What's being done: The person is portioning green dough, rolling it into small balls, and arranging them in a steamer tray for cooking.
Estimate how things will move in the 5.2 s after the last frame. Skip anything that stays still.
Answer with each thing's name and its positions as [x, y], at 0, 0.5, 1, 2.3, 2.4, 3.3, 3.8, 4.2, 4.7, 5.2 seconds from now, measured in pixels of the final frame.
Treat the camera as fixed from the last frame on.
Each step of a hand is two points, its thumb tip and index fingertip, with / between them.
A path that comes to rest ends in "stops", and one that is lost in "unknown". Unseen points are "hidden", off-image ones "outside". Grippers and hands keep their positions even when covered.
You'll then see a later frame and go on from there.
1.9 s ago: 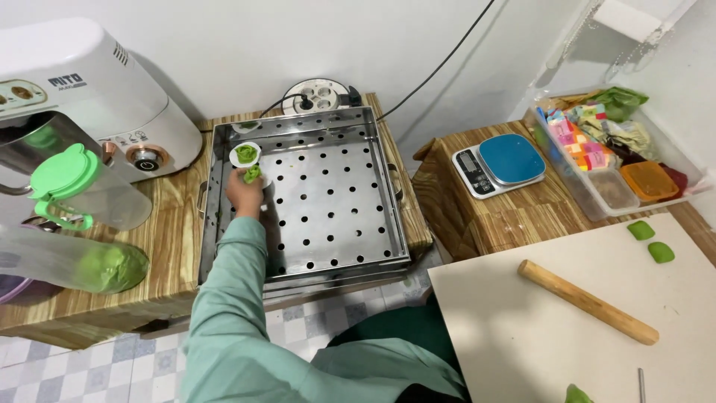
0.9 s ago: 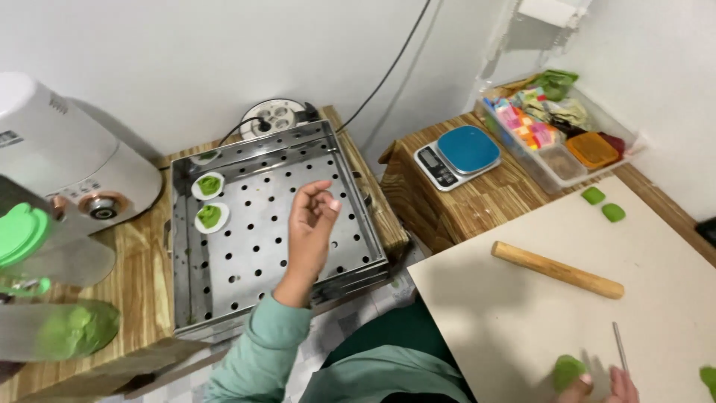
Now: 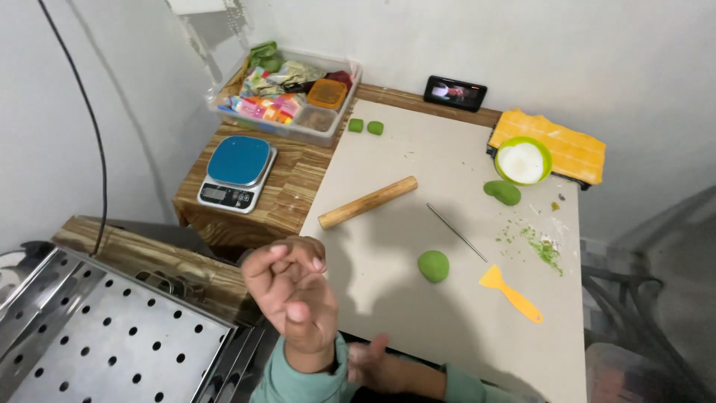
flat green dough disc: [433, 265] [433, 263] [431, 261] [426, 260] [423, 258] [428, 268] [424, 267] [425, 268] [418, 276] [420, 264]
left hand: [299, 304]/[282, 255] [418, 271]/[406, 254] [439, 261]/[434, 262] [430, 259]/[428, 260] [432, 260]/[430, 257] [425, 259]/[425, 264] [423, 261]/[424, 261] [420, 254]/[424, 251] [418, 257]/[421, 257] [419, 257]/[420, 241]
right hand: [387, 343]/[318, 357] [434, 268]/[442, 254] [438, 256]/[436, 253] [433, 258]/[433, 249] [433, 255]/[430, 258] [431, 263]/[427, 262] [426, 260]/[424, 262] [434, 257]/[429, 268] [426, 260]/[423, 268] [429, 253]/[424, 259]

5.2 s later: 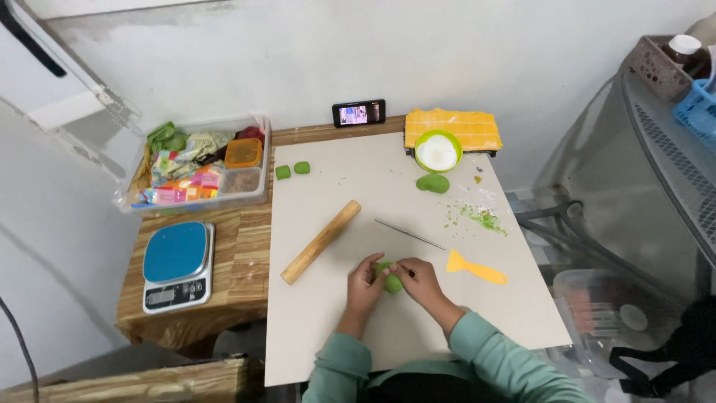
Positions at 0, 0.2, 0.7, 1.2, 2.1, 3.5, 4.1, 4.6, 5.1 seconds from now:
right hand: [393, 263]/[391, 270] [391, 261]/[389, 264] [396, 254]/[396, 266] [385, 260]/[384, 255] [393, 255]/[395, 261] [394, 263]/[394, 255] [394, 263]/[393, 262] [398, 264]/[399, 262] [392, 270]/[391, 270]

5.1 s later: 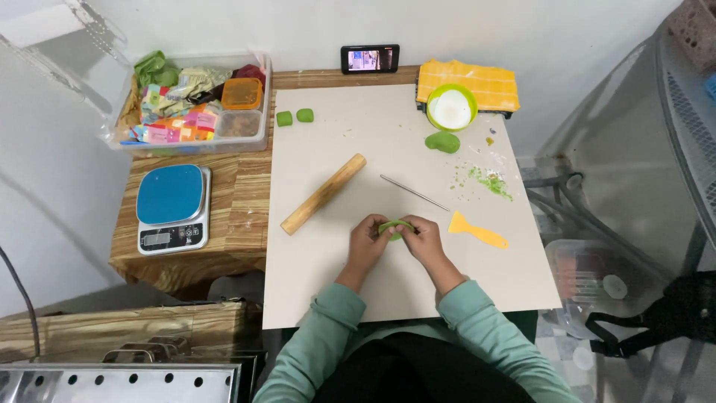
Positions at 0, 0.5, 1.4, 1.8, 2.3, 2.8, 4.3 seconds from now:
left hand: [392, 228]/[389, 221] [388, 231]/[380, 210] [399, 232]/[393, 221] [395, 232]/[385, 215] [391, 226]/[391, 229] [394, 231]/[386, 215] [401, 227]/[390, 206]
right hand: [395, 225]/[393, 226] [399, 221]/[399, 221] [408, 220]/[403, 222] [398, 223]/[400, 228] [401, 221]/[403, 228] [405, 219]/[404, 221] [409, 221]/[412, 212]

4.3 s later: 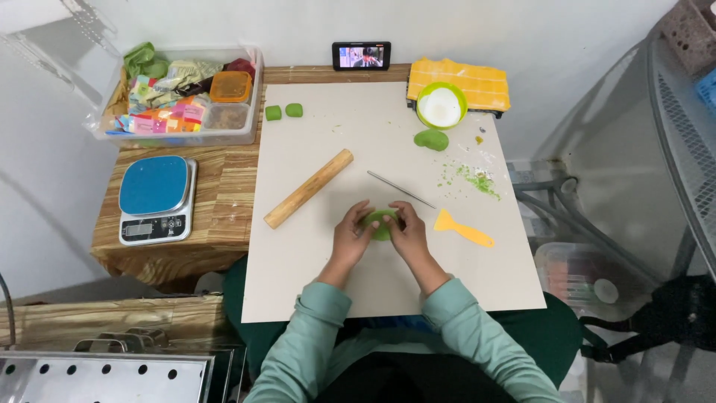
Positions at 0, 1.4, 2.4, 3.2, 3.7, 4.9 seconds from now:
left hand: [377, 222]/[368, 202] [380, 236]/[372, 204] [383, 236]/[375, 224] [381, 236]/[374, 214] [382, 242]/[376, 207] [379, 241]/[372, 207]
right hand: [388, 218]/[391, 208] [386, 223]/[393, 210] [389, 223]/[395, 212] [399, 217]/[398, 225] [384, 229]/[384, 212] [396, 221]/[398, 204]

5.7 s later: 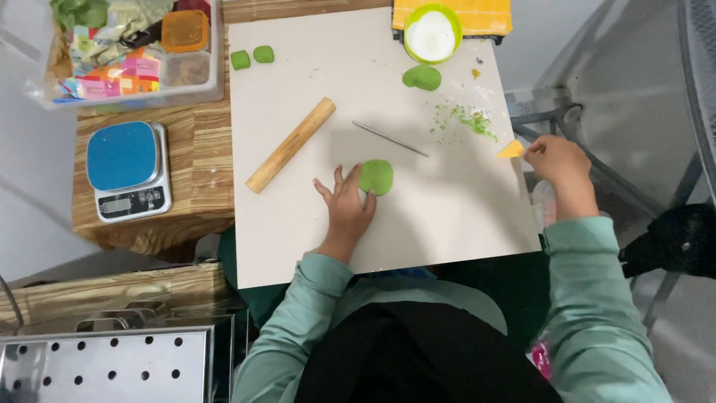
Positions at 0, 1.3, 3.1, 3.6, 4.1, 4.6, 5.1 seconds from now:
yellow plastic scraper: [515, 150] [468, 80] [283, 66] [350, 74] [436, 104] [273, 72] [298, 47]
perforated metal steamer tray: [106, 369] [106, 369] [106, 369] [106, 369] [106, 369] [49, 375] [61, 364]
left hand: [370, 193]/[359, 166] [422, 87]/[429, 66] unknown
right hand: [525, 151]/[531, 157] [476, 64]/[476, 68] [298, 61]/[294, 59] [363, 69]/[368, 70] [449, 101]/[441, 101] [295, 67]/[286, 71] [310, 40]/[320, 44]

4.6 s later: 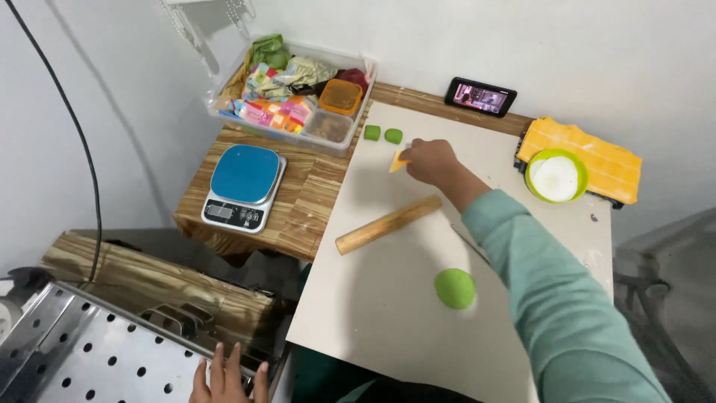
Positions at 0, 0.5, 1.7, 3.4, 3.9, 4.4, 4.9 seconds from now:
yellow plastic scraper: [399, 162] [428, 149] [516, 289] [512, 295] [539, 283] [487, 170] [546, 249]
perforated metal steamer tray: [101, 364] [104, 344] [95, 319] hidden hidden hidden hidden
left hand: [264, 361]/[238, 350] [265, 364]/[240, 357] [398, 162]/[393, 150] [55, 301]/[43, 306] unknown
right hand: [417, 163]/[407, 162] [438, 144]/[444, 150] [517, 304]/[515, 284] [515, 308]/[515, 289] [533, 292]/[536, 273] [497, 172]/[493, 173] [552, 254]/[550, 251]

